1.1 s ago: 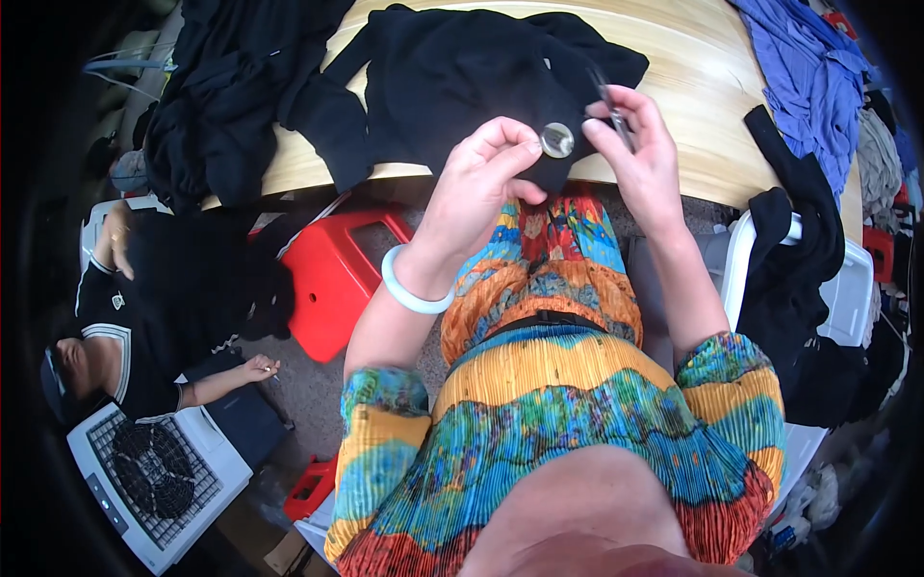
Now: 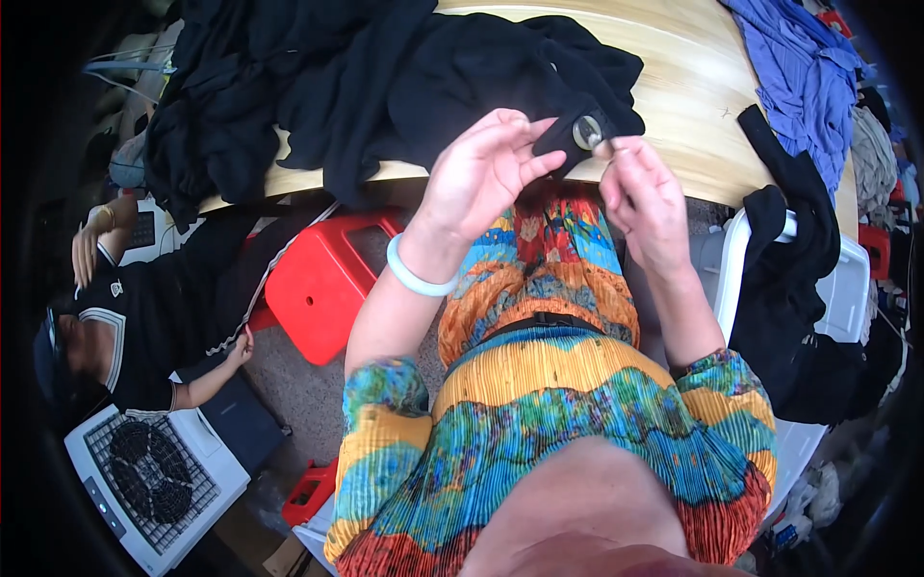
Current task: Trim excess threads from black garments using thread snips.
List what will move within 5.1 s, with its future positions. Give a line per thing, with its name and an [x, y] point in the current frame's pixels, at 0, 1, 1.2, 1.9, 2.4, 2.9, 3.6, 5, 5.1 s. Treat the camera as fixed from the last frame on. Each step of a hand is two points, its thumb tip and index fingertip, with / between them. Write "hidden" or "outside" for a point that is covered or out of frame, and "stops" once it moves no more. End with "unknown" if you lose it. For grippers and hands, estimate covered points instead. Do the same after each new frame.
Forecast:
black buttoned garment: [498, 84] [511, 99] [540, 77] [684, 24] [723, 1] [594, 30] [603, 35] outside outside
metal thread snips: hidden [639, 43] [714, 9] hidden hidden outside [699, 46] hidden hidden
left hand: [513, 119]/[525, 122] [443, 100]/[410, 79] [471, 125]/[436, 89] outside unknown
right hand: [626, 151]/[602, 150] [610, 44]/[611, 41] outside unknown

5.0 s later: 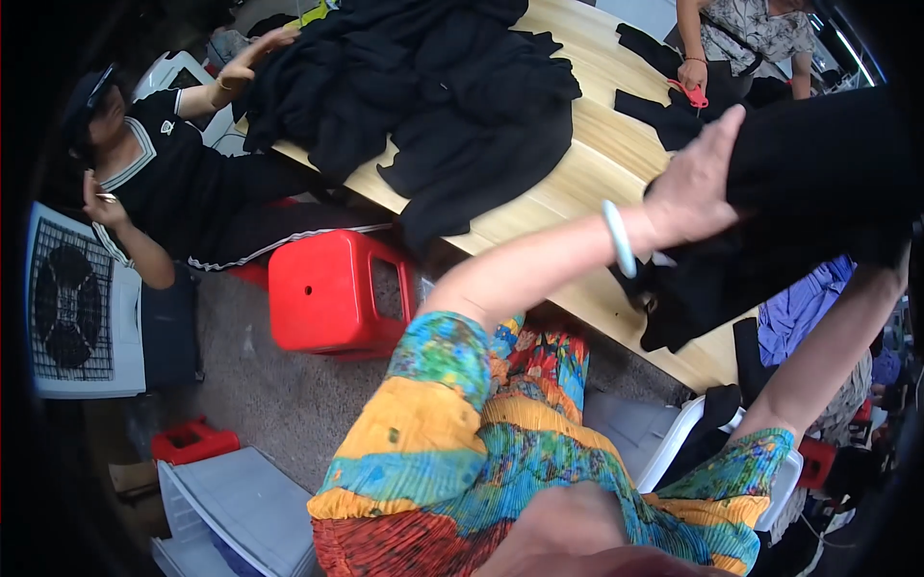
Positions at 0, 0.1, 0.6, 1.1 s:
black buttoned garment: [787, 202] [745, 198] [697, 199] [697, 199]
black buttoned garment: [484, 156] [484, 156] [498, 127] [502, 154]
left hand: [749, 209]/[734, 104] [691, 154]/[653, 76] [487, 73]/[480, 71] [587, 214]/[586, 201]
right hand: [902, 201]/[893, 179] [898, 177]/[886, 153] [776, 251]/[771, 250] [727, 203]/[725, 196]

